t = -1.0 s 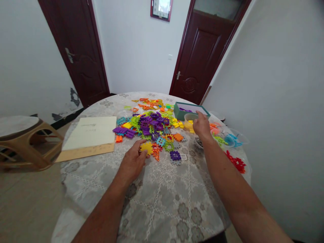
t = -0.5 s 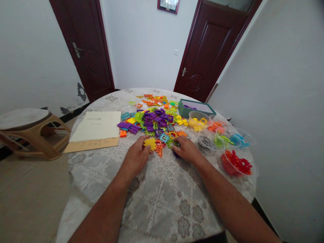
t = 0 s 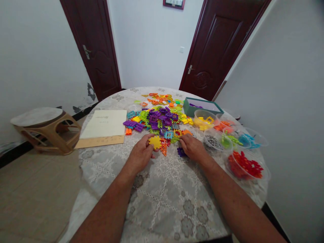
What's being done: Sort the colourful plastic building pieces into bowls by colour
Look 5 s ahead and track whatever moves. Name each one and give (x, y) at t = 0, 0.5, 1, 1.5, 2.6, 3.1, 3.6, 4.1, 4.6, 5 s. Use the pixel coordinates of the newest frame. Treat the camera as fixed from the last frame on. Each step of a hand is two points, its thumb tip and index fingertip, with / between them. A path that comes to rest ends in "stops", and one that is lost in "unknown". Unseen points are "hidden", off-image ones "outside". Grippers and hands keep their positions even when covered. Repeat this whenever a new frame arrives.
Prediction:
solid yellow square piece: (155, 142) (156, 141) (155, 141) (157, 142) (164, 149) (177, 153) hidden hidden hidden hidden
left hand: (153, 146)/(155, 135) (155, 145)/(156, 136) (155, 144)/(155, 134) (159, 144)/(158, 142) (164, 151)/(164, 137) (168, 155)/(170, 146) (157, 146)/(159, 143) stops
right hand: (181, 141)/(180, 142) (180, 135)/(181, 143) (175, 140)/(174, 145) (188, 132)/(186, 133) (189, 151)/(184, 147) (184, 153)/(185, 156) (215, 113)/(215, 110) (185, 135)/(186, 131) (183, 138)/(185, 136) (188, 131)/(184, 132)

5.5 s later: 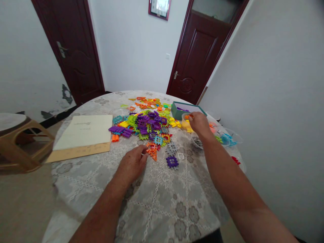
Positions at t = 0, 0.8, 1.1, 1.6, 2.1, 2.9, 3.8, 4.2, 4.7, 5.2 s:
solid orange square piece: (188, 117) (196, 120) (196, 120) (188, 118) (205, 109) hidden hidden hidden hidden hidden
yellow open-frame piece: hidden hidden hidden hidden hidden hidden (164, 146) (172, 140) (171, 140) (169, 141)
orange lattice pieces: (152, 152) (152, 152) (152, 152) (152, 152) (152, 152) (152, 152) (150, 158) (150, 159) (145, 154) (143, 151)
left hand: (147, 154)/(148, 151) (147, 155)/(148, 153) (146, 155)/(147, 152) (146, 156)/(147, 153) (147, 156)/(147, 153) (148, 157)/(150, 152) (151, 162)/(151, 154) (150, 162)/(153, 153) (144, 157)/(148, 148) (143, 155)/(146, 147)
right hand: (190, 118)/(189, 117) (181, 124)/(178, 122) (189, 117)/(190, 115) (189, 124)/(190, 122) (207, 117)/(206, 118) (168, 135)/(168, 134) (165, 145)/(163, 144) (169, 138)/(168, 137) (170, 138)/(171, 136) (169, 140)/(168, 138)

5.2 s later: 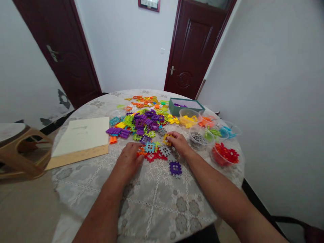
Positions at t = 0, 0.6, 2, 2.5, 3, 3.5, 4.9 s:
yellow open-frame piece: (167, 139) (167, 130) hidden hidden hidden hidden hidden
orange lattice pieces: (142, 151) (140, 152) (142, 151) (146, 148) (147, 154) (147, 157) (223, 120)
left hand: (141, 155)/(144, 146) (142, 155)/(144, 144) (147, 151)/(145, 142) (143, 145)/(140, 138) (144, 149)/(145, 140) (147, 151)/(149, 141) (142, 146)/(138, 142)
right hand: (167, 138)/(166, 136) (169, 135)/(165, 132) (148, 154)/(147, 151) (154, 149)/(153, 147) (154, 148)/(154, 148) (150, 151)/(152, 151) (226, 124)/(224, 122)

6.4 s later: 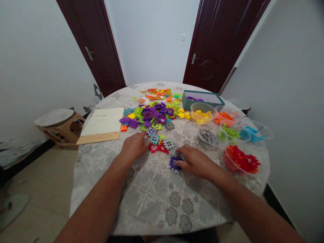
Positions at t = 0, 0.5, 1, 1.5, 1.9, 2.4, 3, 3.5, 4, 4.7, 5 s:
grey lattice square piece: (169, 144) (170, 145) (172, 146) (168, 143) (178, 135) (204, 129) hidden hidden hidden hidden hidden
solid grey square piece: (172, 152) (172, 152) (172, 152) (172, 152) (172, 153) (172, 153) (166, 139) (161, 138) (175, 140) (203, 131) hidden
left hand: (148, 141)/(147, 135) (151, 144)/(150, 137) (160, 152)/(163, 145) (165, 161)/(166, 161) (165, 160)/(169, 156) (166, 159)/(170, 153) (161, 147)/(161, 140) (155, 138)/(158, 139) (159, 142)/(161, 145) (152, 144)/(153, 135) (152, 142)/(153, 132)
right hand: (178, 162)/(175, 154) (170, 151)/(168, 141) (176, 145)/(177, 140) (169, 147)/(170, 143) (179, 139)/(180, 134) (207, 131)/(209, 125) (193, 136)/(189, 133) (181, 147)/(178, 142) (180, 142)/(176, 139) (202, 133)/(201, 127) (177, 143)/(173, 139)

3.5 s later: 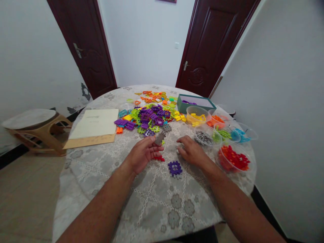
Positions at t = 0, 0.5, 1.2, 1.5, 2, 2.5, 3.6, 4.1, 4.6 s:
solid grey square piece: (160, 139) (175, 141) (199, 132) hidden hidden hidden hidden hidden hidden
light blue lattice square piece: hidden hidden (152, 142) (151, 139) (166, 146) (170, 141) (261, 130) hidden hidden
left hand: (156, 139)/(158, 141) (161, 143)/(162, 146) (151, 146)/(151, 137) (151, 143)/(152, 134) (161, 148)/(165, 149) (156, 143)/(157, 142) (157, 152)/(155, 145) (153, 156)/(157, 150) (155, 159)/(159, 149)
right hand: (179, 148)/(177, 143) (180, 142)/(176, 139) (200, 134)/(198, 129) (177, 144)/(172, 140) (171, 145)/(168, 141) (175, 142)/(176, 138) (265, 133)/(268, 132) (241, 157)/(237, 150) (179, 174)/(171, 160)

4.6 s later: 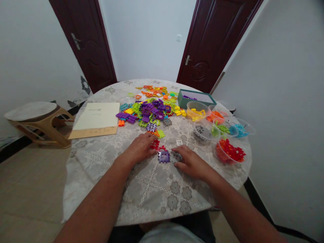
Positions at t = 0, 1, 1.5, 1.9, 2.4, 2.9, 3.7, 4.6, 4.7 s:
red lattice square piece: (155, 144) (160, 144) (162, 148) (162, 149) (165, 140) (158, 137) (167, 144) (174, 144) (176, 141)
red triangular piece: (161, 148) (161, 148) (161, 148) (161, 148) (161, 148) (161, 148) hidden hidden (178, 152)
purple lattice square piece: (164, 157) (164, 159) (165, 161) (169, 166) stops
left hand: (156, 150)/(159, 141) (161, 148)/(162, 136) (162, 154)/(165, 140) (162, 153)/(164, 147) (158, 145)/(160, 142) (158, 142)/(159, 135) (163, 149)/(165, 146) (169, 148)/(174, 134) (166, 143)/(169, 131)
right hand: (178, 164)/(171, 152) (164, 166)/(162, 155) (169, 170)/(167, 165) (177, 173)/(171, 169) (175, 172)/(170, 167) (176, 152)/(170, 148) (181, 149)/(178, 149) (176, 146)/(176, 145) (177, 144)/(177, 145)

